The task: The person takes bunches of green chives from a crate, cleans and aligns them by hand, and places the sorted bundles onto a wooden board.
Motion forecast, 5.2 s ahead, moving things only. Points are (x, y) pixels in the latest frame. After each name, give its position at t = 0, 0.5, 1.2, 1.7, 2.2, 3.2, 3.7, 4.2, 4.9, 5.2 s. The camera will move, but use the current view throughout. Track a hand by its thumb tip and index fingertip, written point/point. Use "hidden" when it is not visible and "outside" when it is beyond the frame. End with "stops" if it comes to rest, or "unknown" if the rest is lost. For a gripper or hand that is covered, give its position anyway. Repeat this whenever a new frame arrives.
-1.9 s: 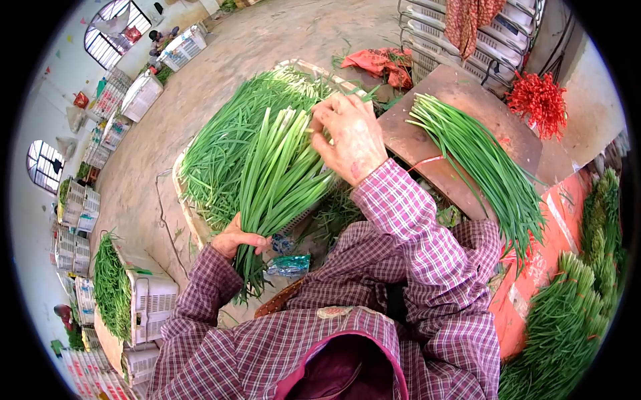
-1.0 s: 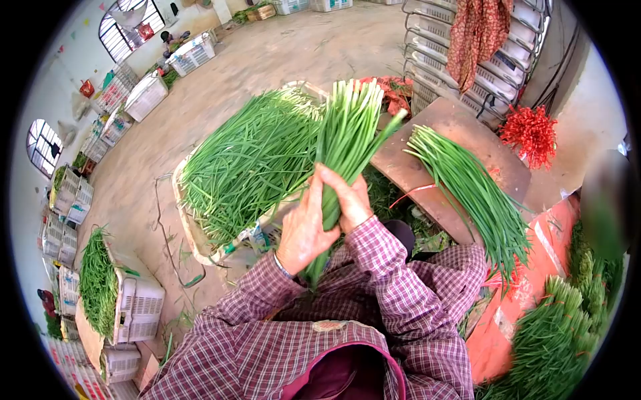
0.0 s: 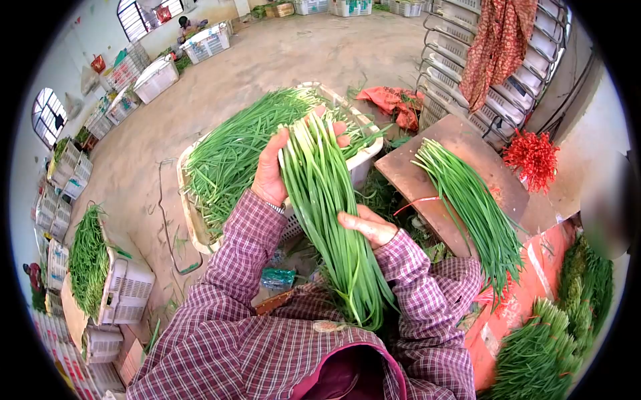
bunch of green chives: (330, 210) (342, 216) (343, 224) (346, 225) (346, 226) (337, 195) (280, 114) (271, 112) (283, 120) (301, 138)
left hand: (272, 122)/(324, 109) (323, 162)/(329, 119) (310, 155)/(336, 124) (323, 159)/(340, 121) (322, 161)/(344, 127) (303, 99)/(309, 90) (204, 11)/(211, 13) (177, 18)/(186, 21) (230, 15)/(233, 10) (269, 28)/(272, 19)
right hand: (339, 217)/(318, 207) (338, 187)/(335, 177) (338, 184)/(337, 162) (336, 182)/(333, 163) (338, 179)/(339, 170) (356, 167)/(357, 140) (384, 196)/(378, 195) (408, 207)/(407, 208) (327, 135)/(336, 127) (331, 118)/(340, 112)

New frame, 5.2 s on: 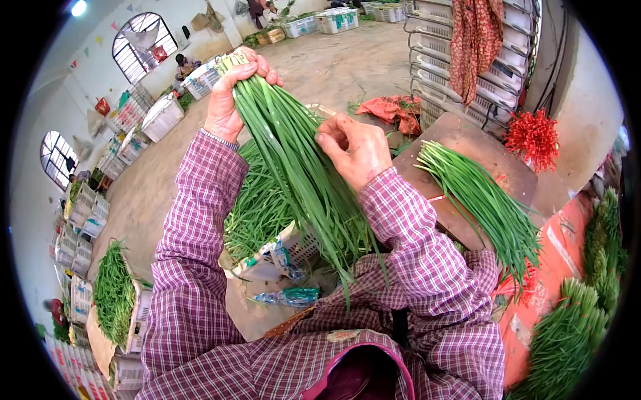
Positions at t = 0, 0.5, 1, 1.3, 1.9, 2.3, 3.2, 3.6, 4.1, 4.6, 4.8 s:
bunch of green chives: (295, 160) (288, 158) (314, 172) (302, 174) (301, 143) (303, 141) (301, 147) (302, 145) (302, 154) (315, 167) (323, 175)
left hand: (251, 68)/(252, 60) (267, 78)/(264, 74) (319, 96)/(318, 91) (293, 85)/(291, 83) (281, 55)/(281, 57) (274, 56)/(273, 56) (263, 58)/(263, 59) (265, 64)/(265, 64) (273, 73)/(270, 72) (318, 88)/(312, 87) (327, 92)/(321, 90)
right hand: (320, 138)/(327, 131) (414, 124)/(420, 123) (398, 83)/(394, 86) (497, 75)/(486, 71) (330, 187)/(328, 184) (321, 187)/(329, 179) (334, 194)/(339, 182) (328, 196)/(327, 191) (345, 177)/(330, 187) (343, 122)/(326, 128) (353, 105)/(333, 114)

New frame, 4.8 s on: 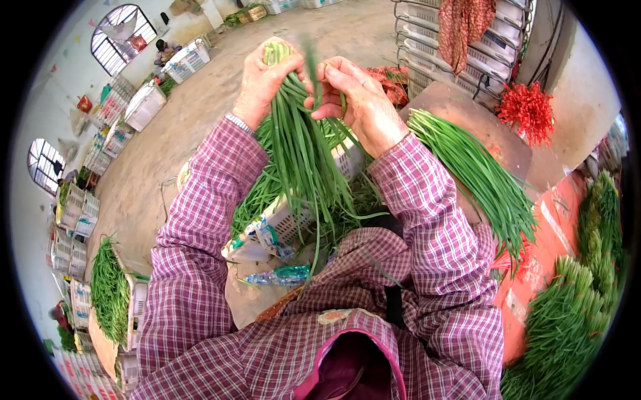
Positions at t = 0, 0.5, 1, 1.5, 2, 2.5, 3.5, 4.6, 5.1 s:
bunch of green chives: (302, 145) (281, 118) (271, 111) (269, 112) (264, 113) (258, 138) (256, 133) (264, 129) (267, 126)
left hand: (303, 56)/(297, 55) (260, 44)/(254, 42) (178, 35)/(178, 44) (182, 39)/(180, 47) (173, 47)/(172, 60) (147, 70)/(148, 82) (141, 88)/(145, 92) (153, 79)/(157, 84) (161, 75)/(165, 84)
right hand: (331, 66)/(309, 77) (306, 159)/(299, 169) (353, 185)/(352, 183) (306, 147)/(317, 144) (299, 149)/(306, 145) (399, 182)/(398, 181) (401, 160)/(396, 169) (340, 149)/(341, 140) (328, 146)/(335, 129)

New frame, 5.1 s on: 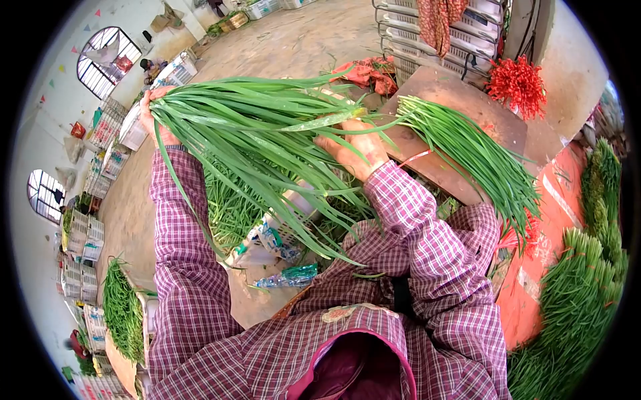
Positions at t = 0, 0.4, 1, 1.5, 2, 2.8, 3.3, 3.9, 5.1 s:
bunch of green chives: (255, 130) (258, 126) (273, 124) (265, 106) (266, 101) (266, 87) (271, 87) (282, 86) (287, 69)
left hand: (146, 93)/(151, 102) (151, 90)/(154, 97) (165, 79)/(168, 86) (155, 73)/(156, 80) (155, 65)/(160, 69) (167, 45)/(169, 49) (170, 35)/(174, 38) (168, 34)/(172, 36) outside
right hand: (316, 142)/(322, 124) (305, 128)/(315, 118) (320, 125)/(323, 117) (393, 117)/(396, 117) (368, 81)/(365, 81) (327, 124)/(340, 118) (332, 128)/(351, 112) (407, 88)/(399, 88) (365, 243)/(354, 216)

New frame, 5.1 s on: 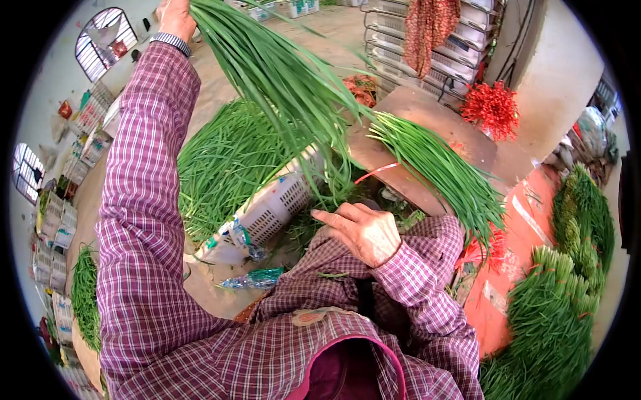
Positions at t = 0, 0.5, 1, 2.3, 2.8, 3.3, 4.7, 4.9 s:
bunch of green chives: (275, 75) (355, 227) (361, 238) (363, 238) (348, 205) (161, 218) (430, 156) (426, 152)
left hand: outside (427, 301)/(429, 294) (423, 317)/(425, 309) (422, 314)/(423, 304) (364, 242)/(365, 227) (131, 132)/(131, 127) (404, 167)/(421, 121) (412, 159)/(416, 112)
right hand: (330, 236)/(320, 209) (481, 195)/(477, 186) (407, 205)/(405, 196) (363, 144)/(364, 142) (384, 89)/(382, 90) (310, 152)/(307, 150) (410, 164)/(419, 129) (418, 156)/(420, 122)

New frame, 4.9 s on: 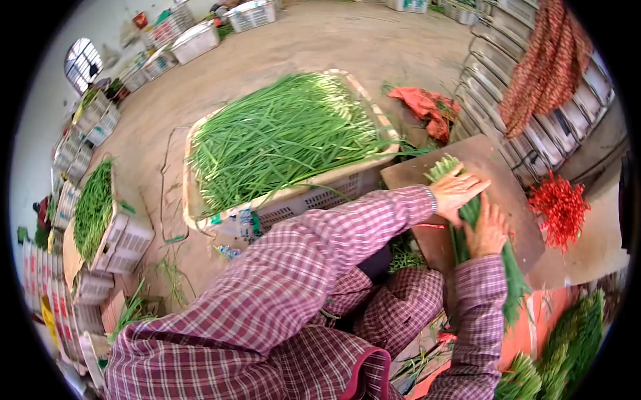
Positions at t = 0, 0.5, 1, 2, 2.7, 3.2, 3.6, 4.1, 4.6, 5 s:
bunch of green chives: (476, 225) (478, 224) (471, 224) (472, 241) stops
bunch of green chives: hidden (251, 106) (251, 106) (255, 113) (261, 109) (282, 106) (337, 39) (314, 149) (287, 251) (248, 189)
left hand: (458, 229)/(487, 180) (437, 245)/(477, 188) (216, 131)/(202, 110) (215, 143)/(204, 125) (232, 138)/(221, 103) (251, 127)/(248, 107) (262, 132)/(262, 118) (158, 83)/(228, 55) (232, 323)/(317, 330) (223, 274)/(263, 240)
right hand: (466, 227)/(486, 193) (451, 246)/(470, 217) (458, 258)/(461, 251) (216, 144)/(196, 113) (221, 124)/(214, 97) (231, 110)/(230, 94) outside (422, 81)/(385, 63) (348, 212)/(322, 176) (352, 157)/(309, 141)

